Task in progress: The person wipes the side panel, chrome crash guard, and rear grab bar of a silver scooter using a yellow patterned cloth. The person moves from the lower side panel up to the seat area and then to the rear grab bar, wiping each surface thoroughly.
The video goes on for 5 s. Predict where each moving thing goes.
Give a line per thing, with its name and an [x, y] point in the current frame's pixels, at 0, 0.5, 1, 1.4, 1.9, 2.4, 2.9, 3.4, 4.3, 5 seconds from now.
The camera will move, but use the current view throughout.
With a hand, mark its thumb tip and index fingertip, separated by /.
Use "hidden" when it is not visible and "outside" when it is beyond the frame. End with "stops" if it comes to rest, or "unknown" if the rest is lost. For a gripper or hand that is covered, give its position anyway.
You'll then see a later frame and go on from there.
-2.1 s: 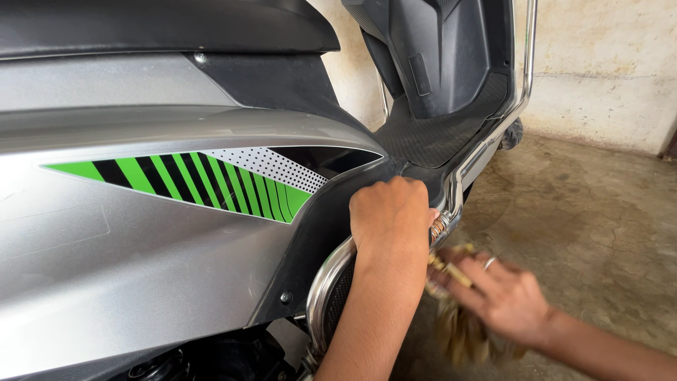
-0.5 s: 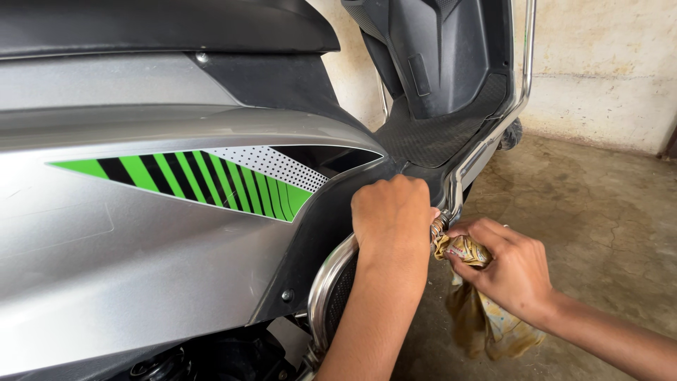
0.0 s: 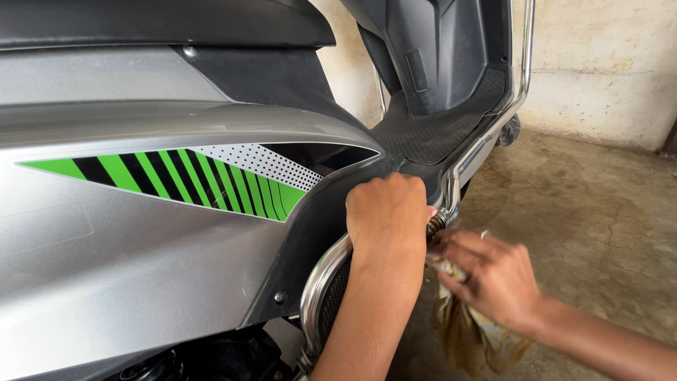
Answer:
yellow patterned cloth: [476, 330] [468, 326] [486, 310] [498, 273] [493, 283] [456, 314] outside [468, 370] [447, 333] outside
left hand: [429, 217]/[399, 225] [430, 210]/[406, 211] [433, 215]/[403, 223] [435, 211]/[403, 208] [410, 228]/[394, 173] [404, 222]/[397, 181] [392, 203]/[396, 215] [407, 227]/[400, 228] [393, 219]/[393, 219] [391, 213]/[394, 208]
right hand: [443, 258]/[434, 250] [449, 266]/[441, 251] [456, 241]/[453, 230] [485, 211]/[480, 194] [466, 223]/[457, 206] [441, 244]/[452, 226] [427, 295]/[417, 272] [436, 258]/[452, 229] [432, 257]/[447, 240] [381, 353]/[384, 324]

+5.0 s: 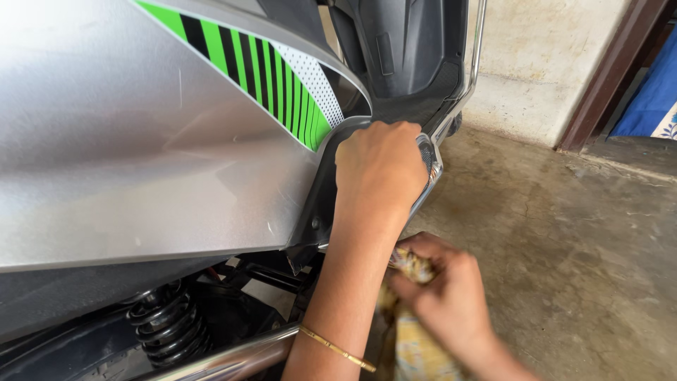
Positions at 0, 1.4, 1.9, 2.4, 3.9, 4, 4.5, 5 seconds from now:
yellow patterned cloth: [415, 333] [398, 333] [409, 322] [390, 351] [382, 325] [384, 320] [400, 323] [429, 297]
left hand: [410, 150]/[411, 147] [408, 155]/[415, 129] [406, 153]/[410, 148] [404, 154]/[405, 151] [416, 160]/[412, 134] [417, 165]/[412, 137] [404, 156]/[412, 133] [405, 146]/[405, 148]
right hand: [398, 279]/[396, 256] [403, 264]/[402, 242] [411, 237]/[418, 226] [389, 283]/[390, 270] [363, 301]/[373, 282] [367, 297]/[374, 281] [402, 250]/[410, 240] [425, 211]/[424, 201]

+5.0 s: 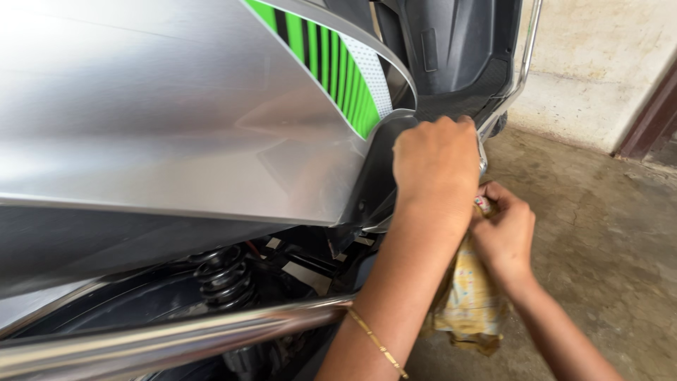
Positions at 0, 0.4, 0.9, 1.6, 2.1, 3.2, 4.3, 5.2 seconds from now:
yellow patterned cloth: [469, 291] [464, 316] [463, 343] [489, 302] [474, 327] [499, 263] [446, 317] [467, 324]
left hand: [457, 141]/[457, 143] [462, 152]/[454, 142] [460, 165]/[455, 148] [464, 161]/[455, 149] [456, 165]/[453, 161] [454, 147]/[450, 139] [454, 147]/[451, 130] [473, 141]/[463, 127]
right hand: [469, 208]/[469, 197] [462, 218]/[465, 201] [443, 260]/[449, 238] [477, 199]/[493, 183] [446, 230]/[465, 218] [476, 190]/[486, 177] [434, 281]/[433, 256] [430, 284]/[432, 276]

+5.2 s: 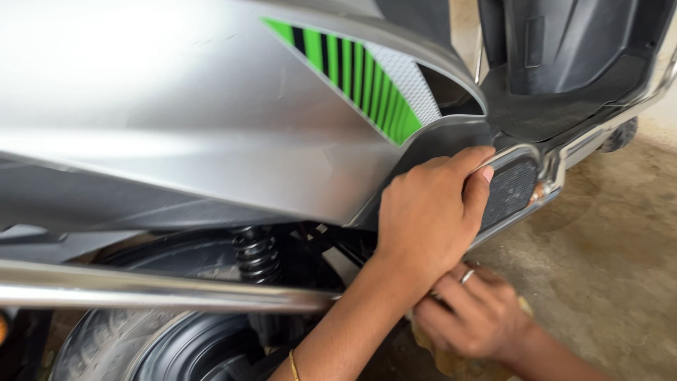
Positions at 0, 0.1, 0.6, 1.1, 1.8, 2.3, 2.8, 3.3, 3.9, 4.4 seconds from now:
yellow patterned cloth: [450, 355] [447, 346] [467, 360] [403, 358] [472, 297] [393, 359] [416, 338] [489, 278] [417, 348] [458, 310]
left hand: [489, 167]/[487, 149] [470, 173]/[474, 150] [445, 219]/[442, 165] [436, 221]/[438, 165] [445, 230]/[444, 170] stops
right hand: [424, 303]/[427, 296] [433, 303]/[432, 296] [459, 277]/[461, 264] [425, 298]/[425, 283] [551, 231]/[549, 234] [443, 276]/[452, 265] [445, 290]/[476, 251] [513, 233]/[555, 219] [433, 295]/[479, 255] [481, 250]/[520, 228]

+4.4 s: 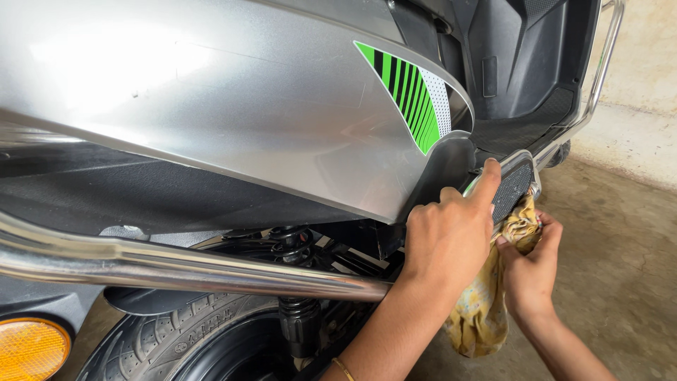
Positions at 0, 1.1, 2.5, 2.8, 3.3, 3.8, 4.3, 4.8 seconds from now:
yellow patterned cloth: [487, 291] [462, 334] [473, 322] [486, 308] [468, 335] [466, 335] [492, 291] [453, 345]
right hand: [499, 237]/[529, 215] [478, 273]/[490, 255] [493, 246]/[503, 240] [509, 229]/[517, 227] [489, 253]/[499, 245] [488, 256]/[496, 245] [520, 221]/[525, 210] [466, 276]/[482, 261]

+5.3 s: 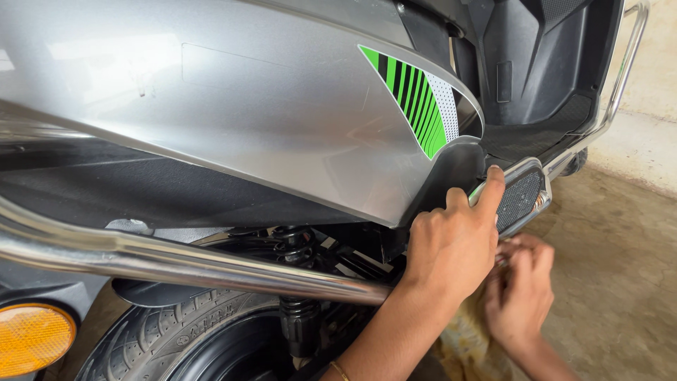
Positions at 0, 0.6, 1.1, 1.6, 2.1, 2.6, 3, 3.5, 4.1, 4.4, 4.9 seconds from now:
yellow patterned cloth: [465, 333] [509, 303] [505, 296] [534, 257] [526, 266] [516, 286] [547, 254] [536, 263] [522, 268] [529, 257] [543, 262]
left hand: [491, 226]/[491, 169] [495, 220]/[473, 187] [489, 221]/[472, 217] [494, 224]/[464, 214] [494, 223]/[466, 212] [497, 227]/[471, 202] [511, 200]/[487, 194] [511, 203]/[487, 197] [510, 211]/[491, 197] [513, 208]/[488, 195] [513, 207]/[488, 196]
right hand: [495, 268]/[502, 252] [538, 227]/[545, 217] [482, 190]/[477, 178] [516, 136]/[524, 141] [498, 152]/[501, 146] [491, 159]/[495, 156] [524, 143]/[530, 144] [552, 159]/[542, 165] [523, 168]/[521, 151] [531, 142]/[520, 134] [539, 154]/[537, 173]

